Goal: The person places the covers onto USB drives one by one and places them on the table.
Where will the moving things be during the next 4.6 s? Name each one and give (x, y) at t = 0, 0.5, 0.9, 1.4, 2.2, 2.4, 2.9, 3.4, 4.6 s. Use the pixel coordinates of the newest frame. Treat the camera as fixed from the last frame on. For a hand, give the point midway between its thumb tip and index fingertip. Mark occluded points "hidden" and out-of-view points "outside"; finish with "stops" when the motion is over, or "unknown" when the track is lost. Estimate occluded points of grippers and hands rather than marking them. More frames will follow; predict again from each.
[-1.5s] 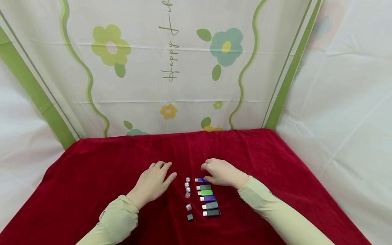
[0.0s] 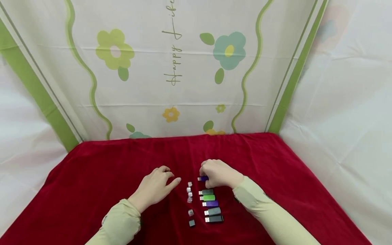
clear plastic USB cap: (190, 184) (190, 184) (190, 184) (190, 184) (190, 184) (190, 184) (190, 184) (189, 183) (180, 174)
left hand: (176, 181) (179, 184) (183, 180) (189, 180) (190, 185) (189, 186) (189, 186) (188, 184) (179, 178)
right hand: (206, 182) (206, 177) (205, 179) (207, 177) (207, 177) (207, 177) (207, 179) (207, 179) (199, 177)

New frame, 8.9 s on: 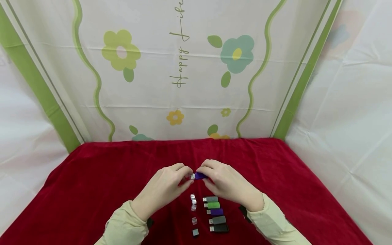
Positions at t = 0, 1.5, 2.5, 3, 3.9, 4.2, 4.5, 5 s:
small purple USB drive: (200, 176) (199, 176) (197, 177) (197, 179) (204, 179) (204, 184) (204, 187) (204, 188)
clear plastic USB cap: (192, 176) (192, 176) (191, 178) (191, 179) (198, 180) (199, 186) (199, 188) (199, 189)
left hand: (191, 182) (190, 180) (189, 182) (190, 184) (185, 183) (185, 185) stops
right hand: (201, 179) (200, 178) (199, 178) (199, 182) (207, 182) (208, 187) (208, 190) (209, 191)

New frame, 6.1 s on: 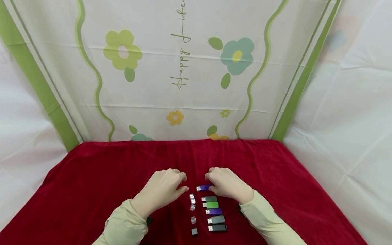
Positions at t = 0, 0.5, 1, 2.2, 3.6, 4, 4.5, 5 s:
small gray USB drive: (210, 199) (210, 199) (210, 199) (206, 199) (211, 178) stops
left hand: (185, 188) (184, 192) (181, 194) (181, 194) (185, 198) (188, 199) (188, 197) (190, 196)
right hand: (211, 189) (212, 198) (214, 200) (214, 200) (214, 184) stops

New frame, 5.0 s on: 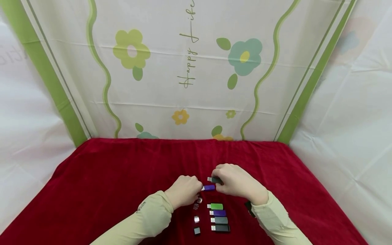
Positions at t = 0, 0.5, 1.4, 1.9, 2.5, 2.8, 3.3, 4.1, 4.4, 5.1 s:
small gray USB drive: (215, 180) (215, 181) (214, 180) (212, 181) (207, 183) (205, 184) (203, 184) (201, 185) stops
left hand: (196, 195) (195, 197) (191, 189) (188, 188) (190, 188) (190, 188) (190, 187) (191, 189) stops
right hand: (218, 185) (218, 186) (217, 186) (214, 187) (208, 188) (205, 189) (204, 189) stops

